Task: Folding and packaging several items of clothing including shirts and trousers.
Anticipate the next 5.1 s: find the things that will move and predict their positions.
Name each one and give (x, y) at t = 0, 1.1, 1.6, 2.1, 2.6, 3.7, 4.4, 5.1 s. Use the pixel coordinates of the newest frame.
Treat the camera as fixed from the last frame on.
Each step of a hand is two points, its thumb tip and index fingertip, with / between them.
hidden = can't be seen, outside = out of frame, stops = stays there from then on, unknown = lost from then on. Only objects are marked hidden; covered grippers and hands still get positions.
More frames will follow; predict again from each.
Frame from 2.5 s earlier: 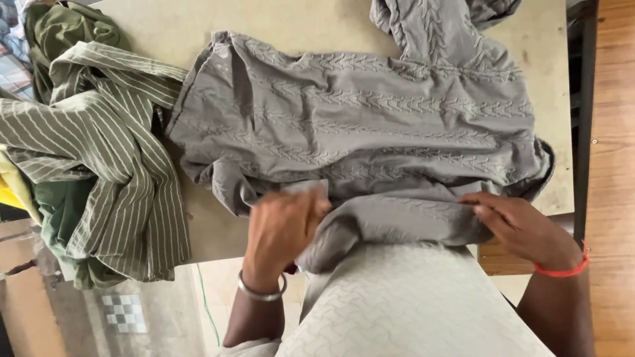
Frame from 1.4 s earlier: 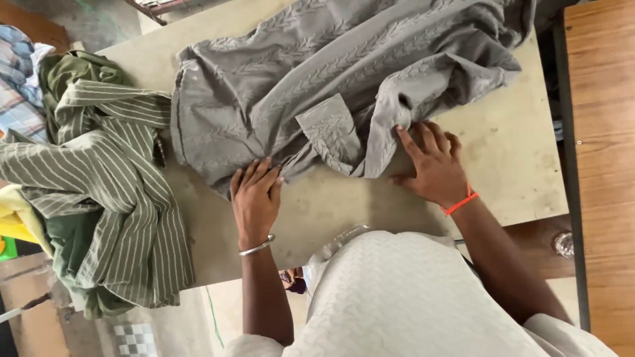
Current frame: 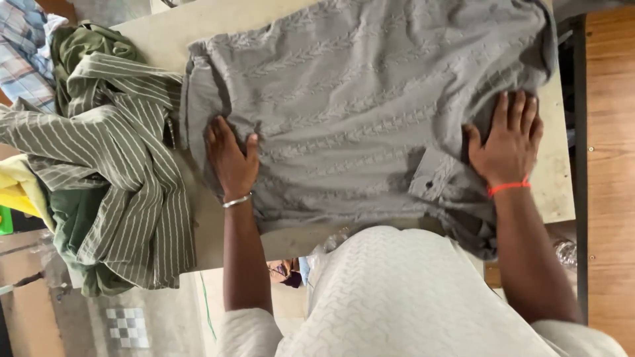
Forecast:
left hand: (257, 137)/(219, 116) (292, 221)/(269, 185) (246, 183)/(226, 163) (245, 204)/(211, 188) (223, 166)/(216, 155) (254, 202)/(222, 206) (245, 206)/(243, 210) (221, 221)/(217, 214)
right hand: (473, 125)/(511, 93) (604, 282)/(581, 266) (514, 146)/(519, 126) (476, 158)/(499, 133) (484, 112)/(490, 97) (514, 194)/(547, 195) (541, 174)/(544, 190) (535, 177)/(536, 189)

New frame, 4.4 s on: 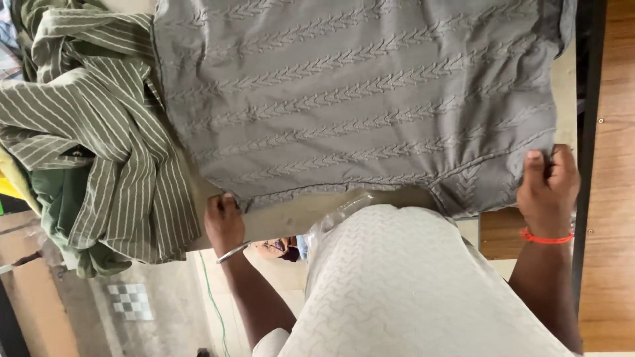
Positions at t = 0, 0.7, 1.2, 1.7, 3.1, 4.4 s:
grey embroidered shirt: (362, 89) (354, 94) (355, 98) (358, 102) (360, 65) (369, 91)
left hand: (228, 195)/(226, 198) (202, 212)/(198, 205) (243, 225)/(236, 206) (234, 214)/(230, 208) (205, 98)/(181, 84) (263, 166)/(230, 142)
right hand: (534, 154)/(537, 170) (527, 157)/(527, 169) (523, 165)/(528, 161) (523, 164)/(525, 169) (509, 21)/outside (495, 141)/(501, 114)

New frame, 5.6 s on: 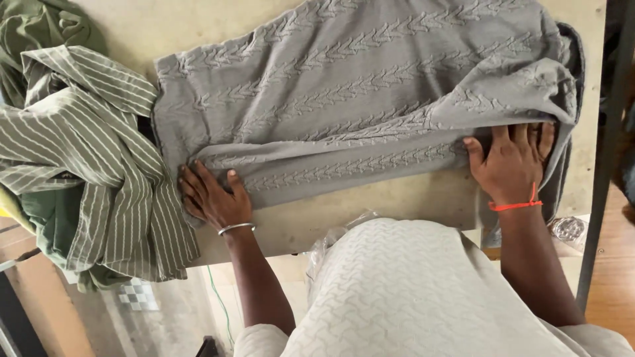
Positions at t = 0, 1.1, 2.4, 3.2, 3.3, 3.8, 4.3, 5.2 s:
grey embroidered shirt: (367, 99) (363, 103) (365, 97) (358, 114) (360, 115) (358, 108) stops
left hand: (233, 171)/(194, 161) (250, 166)/(222, 148) (287, 175)/(292, 158) (293, 234)/(308, 228) (291, 234)/(300, 232) (276, 224)/(265, 228) (236, 220)/(245, 198) (210, 185)/(160, 149)
right hand: (468, 141)/(501, 113) (437, 123)/(455, 104) (503, 224)/(509, 175) (456, 173)/(451, 132) (458, 168)/(453, 128) (504, 120)/(489, 111) (461, 168)/(462, 137) (484, 122)/(498, 107)

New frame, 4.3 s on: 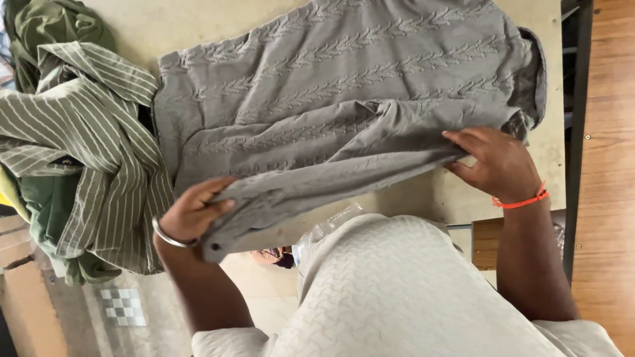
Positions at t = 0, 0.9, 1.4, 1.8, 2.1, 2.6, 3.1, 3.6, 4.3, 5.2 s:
left hand: (235, 204)/(245, 184) (213, 171)/(169, 134) (239, 181)/(183, 170) (223, 184)/(199, 173) (212, 181)/(167, 178) (243, 159)/(219, 143) (267, 152)/(242, 127) (314, 135)/(296, 101) (260, 148)/(224, 130) (248, 162)/(215, 145)
right hand: (448, 162)/(448, 132) (471, 123)/(483, 108) (377, 110)/(390, 80) (351, 112)/(357, 104) (356, 106)/(362, 81) (435, 109)/(450, 77) (471, 114)/(505, 87) (383, 120)/(390, 85) (470, 114)/(513, 88) (475, 135)/(510, 112)

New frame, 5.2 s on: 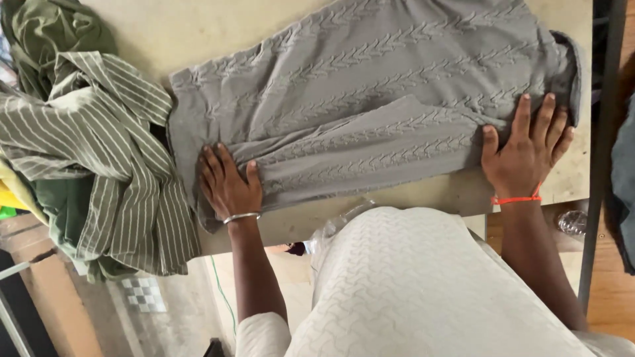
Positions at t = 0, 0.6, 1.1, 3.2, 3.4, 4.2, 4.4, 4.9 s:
grey embroidered shirt: (377, 109) (377, 109) (377, 109) (377, 112) (376, 114) (386, 138) (394, 132) (396, 125)
left hand: (252, 161)/(218, 145) (254, 159)/(222, 142) (260, 160)/(229, 144) (192, 78)/(185, 68) (179, 98)/(176, 94) (294, 152)/(277, 122) (324, 154)/(305, 123) (310, 140)/(293, 112)

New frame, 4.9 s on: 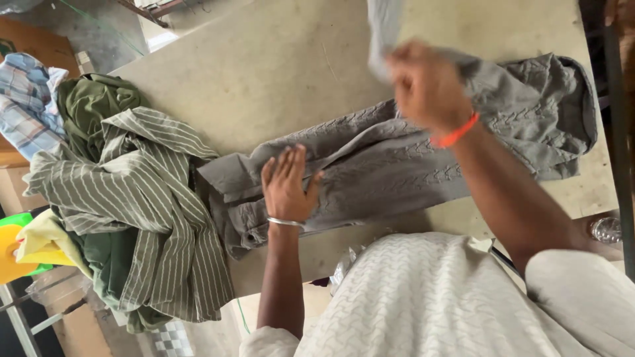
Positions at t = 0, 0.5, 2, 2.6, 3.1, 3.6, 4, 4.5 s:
grey embroidered shirt: (397, 159) (406, 151) (377, 157) (383, 154) (391, 112) (386, 113) (398, 116) (398, 116)
green white-striped shirt: (144, 206) (144, 206) (144, 206) (144, 206) (144, 206) (110, 232) (116, 227) (93, 217)
left hand: (319, 171)/(300, 147) (295, 129)/(315, 110) (205, 176)/(207, 173) (263, 181)/(240, 156) (288, 185)/(264, 171) (205, 179)/(188, 164) (186, 157)/(184, 155) (80, 190)/(78, 188)
right hand: (398, 73)/(381, 56) (386, 165)/(377, 135) (400, 160)/(389, 139) (377, 158)/(394, 115) (393, 118)/(394, 64) (380, 134)/(381, 97) (387, 141)/(384, 102) (388, 137)/(388, 99)

